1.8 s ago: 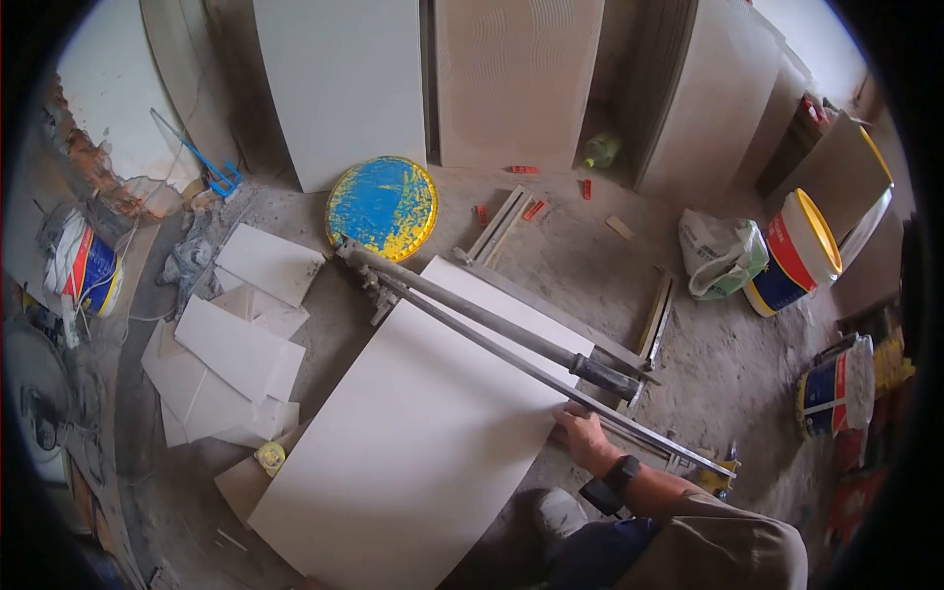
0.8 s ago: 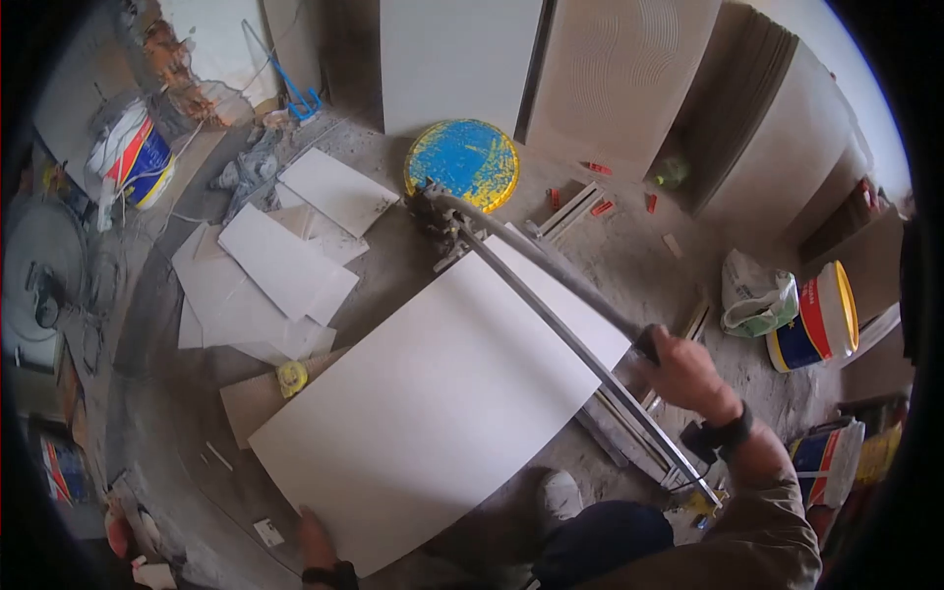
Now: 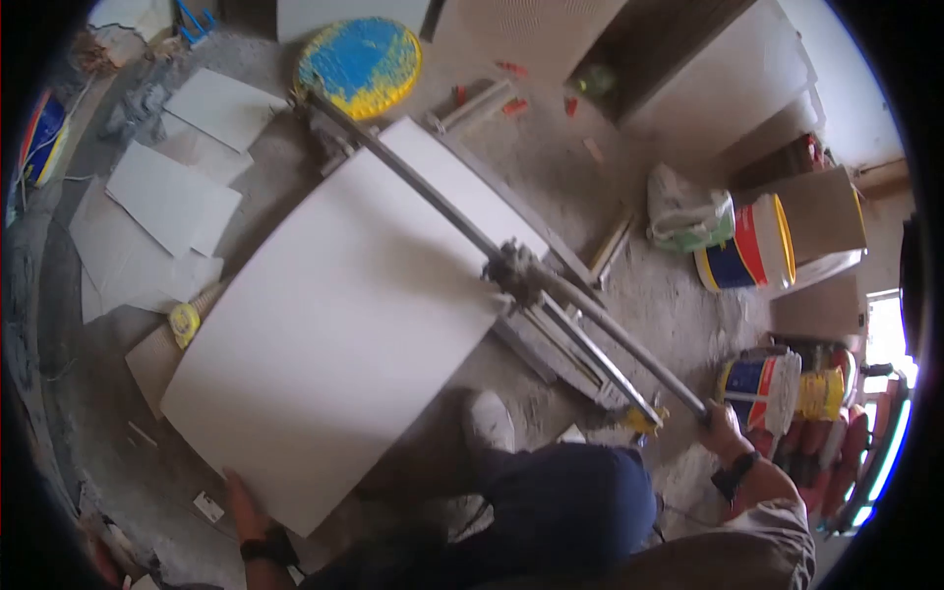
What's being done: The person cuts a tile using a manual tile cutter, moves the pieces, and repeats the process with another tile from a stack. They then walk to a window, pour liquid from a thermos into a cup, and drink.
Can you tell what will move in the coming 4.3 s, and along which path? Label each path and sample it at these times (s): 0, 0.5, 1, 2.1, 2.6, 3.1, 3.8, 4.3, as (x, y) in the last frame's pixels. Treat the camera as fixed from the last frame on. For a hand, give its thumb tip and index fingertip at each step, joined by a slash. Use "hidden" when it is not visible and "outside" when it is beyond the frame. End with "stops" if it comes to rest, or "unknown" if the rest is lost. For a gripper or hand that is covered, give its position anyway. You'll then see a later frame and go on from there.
large white tile: (347, 317) (341, 316) (342, 326) (338, 323) (350, 314) (347, 321) (316, 353) (302, 369)
tile cutter lever handle: (619, 336) (621, 346) (512, 225) (438, 158) (456, 166) (465, 173) stops
narrow white tile offcut: hidden hidden hidden hidden hidden (479, 200) (596, 56) (215, 167)
right hand: (699, 423)/(702, 415) (692, 426)/(693, 418) (622, 337)/(629, 320) (553, 270)/(560, 256) (583, 314)/(582, 318) (522, 275)/(518, 271) (768, 124)/(747, 112) (249, 156)/(238, 159)

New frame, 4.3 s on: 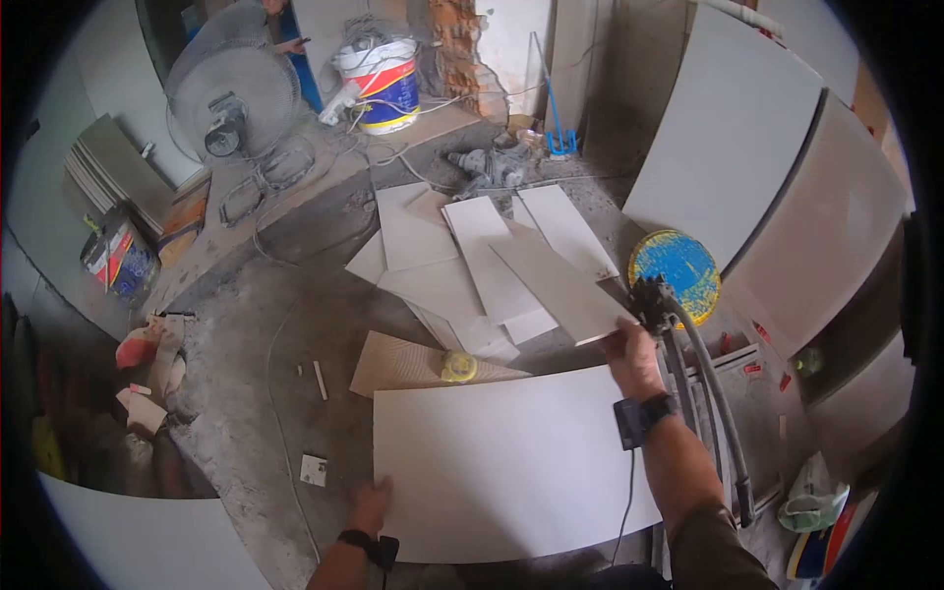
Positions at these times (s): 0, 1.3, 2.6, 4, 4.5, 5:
large white tile: (513, 466) (659, 337) hidden hidden hidden hidden
narrow white tile offcut: (561, 286) (503, 261) stops
left hand: (390, 478)/(380, 488) (487, 547)/(477, 558) unknown

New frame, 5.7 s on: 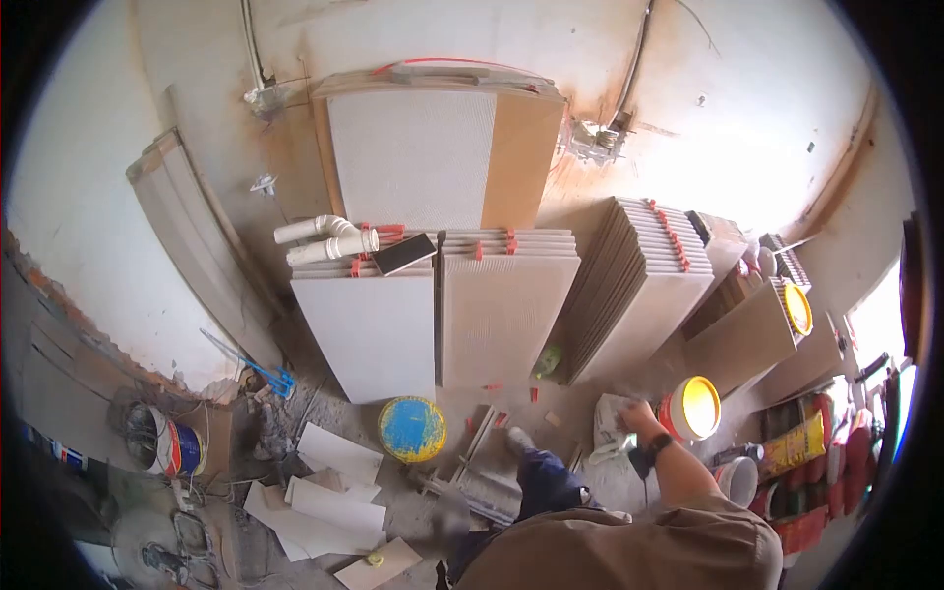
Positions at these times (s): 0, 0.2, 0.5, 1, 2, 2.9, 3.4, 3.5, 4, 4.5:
large white tile with beige back: (501, 317) (501, 317) (497, 322) (494, 325) (492, 397) (492, 451) outside outside outside outside

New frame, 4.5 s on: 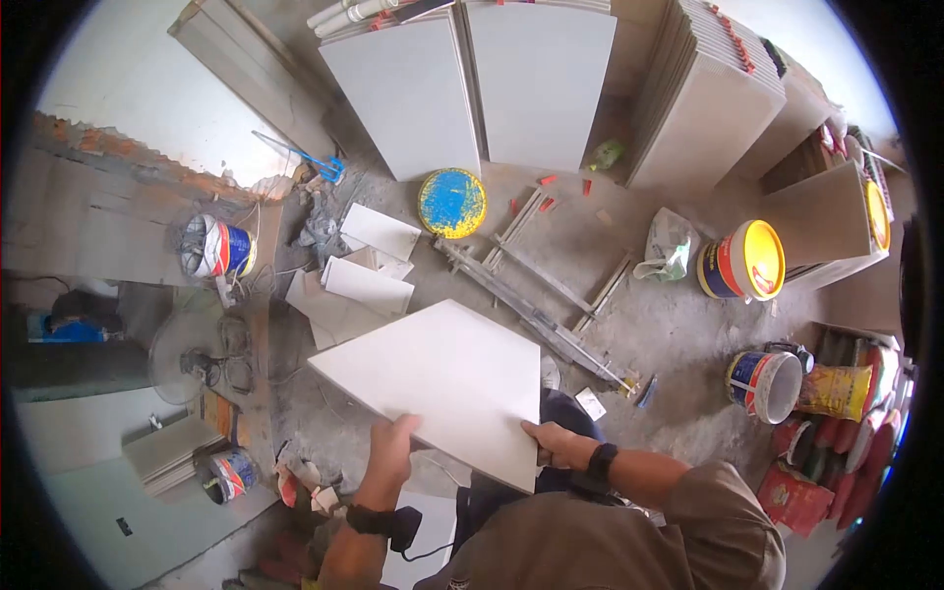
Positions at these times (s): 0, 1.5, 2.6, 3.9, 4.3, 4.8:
large white tile with beige back: (450, 383) (425, 394) (460, 362) (473, 329) stops
left hand: (417, 417)/(422, 404) (372, 454)/(375, 454) (385, 441)/(387, 436) (399, 402)/(402, 403) (398, 404)/(402, 406) (398, 405)/(397, 410)
right hand: (523, 420)/(517, 441) (561, 399)/(558, 392) (528, 357)/(526, 356) (534, 328)/(533, 328) stops

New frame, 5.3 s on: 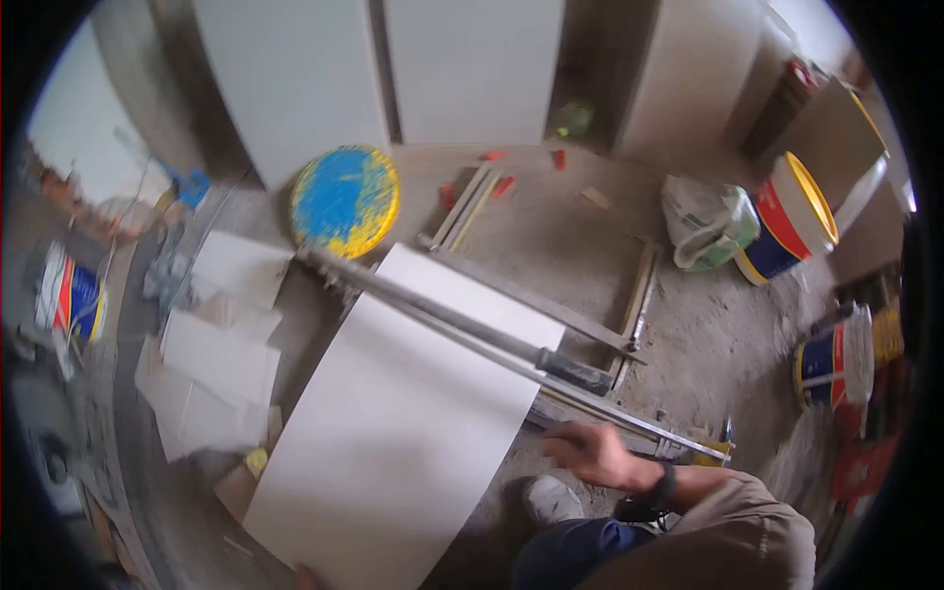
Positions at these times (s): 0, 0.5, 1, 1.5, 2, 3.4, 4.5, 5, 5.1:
large white tile with beige back: (401, 425) (396, 445) (394, 430) (400, 435) (389, 448) (381, 463) (398, 430) stops
tile cutter lever handle: (460, 320) (433, 312) (598, 384) (665, 401) (667, 400) (476, 431) (677, 423) (650, 410) (645, 408)
left hand: (295, 561)/(315, 563) (311, 568)/(310, 562) (316, 563)/(310, 559) (302, 558)/(316, 560) (309, 561)/(314, 564) (316, 563)/(317, 568) (307, 560)/(317, 556) stops
right hand: (556, 451)/(551, 434) (580, 387)/(585, 357) (732, 446)/(735, 429) (760, 455)/(771, 446) (754, 462)/(758, 450) (277, 452)/(284, 451) (739, 464)/(752, 460) (734, 456)/(748, 453) (728, 457)/(741, 452)

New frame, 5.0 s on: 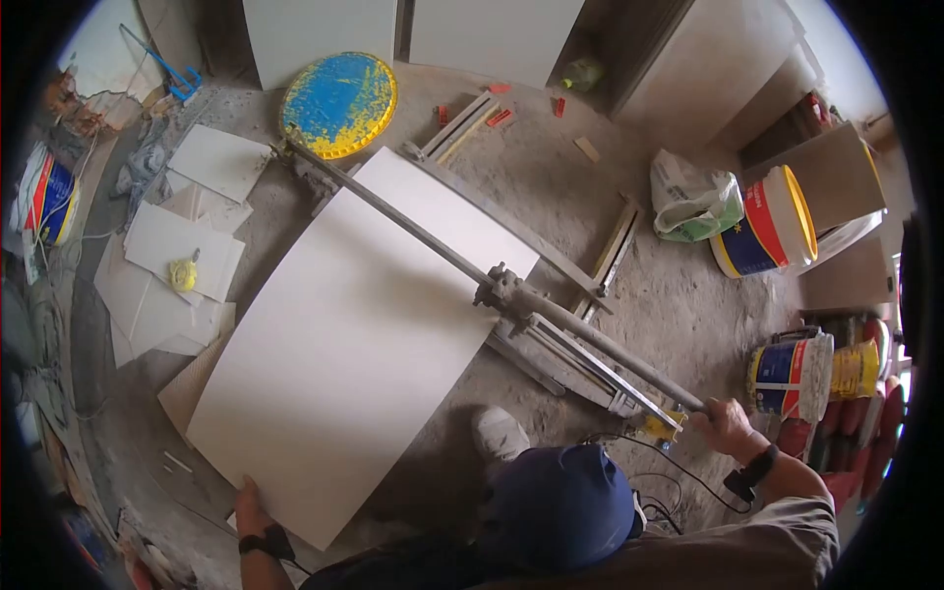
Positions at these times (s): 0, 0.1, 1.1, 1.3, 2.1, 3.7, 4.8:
large white tile with beige back: (354, 342) (355, 342) (347, 355) (342, 360) (346, 364) (331, 384) (322, 402)
tile cutter lever handle: (617, 351) (611, 349) (411, 193) (412, 196) (424, 201) stops
narrow white tile offcut: hidden hidden hidden (425, 226) (446, 220) (385, 64) (175, 244)
left hand: (244, 474)/(259, 473) (245, 473)/(259, 472) (249, 476)/(256, 477) (255, 479)/(253, 476) (254, 475)/(257, 480) (268, 486)/(266, 489) (269, 487)/(269, 490)
right hand: (693, 420)/(707, 420) (686, 420)/(699, 419) (495, 261)/(529, 272) (501, 278)/(530, 285) (547, 286)/(542, 288) (567, 43)/(564, 39) (207, 255)/(205, 239)

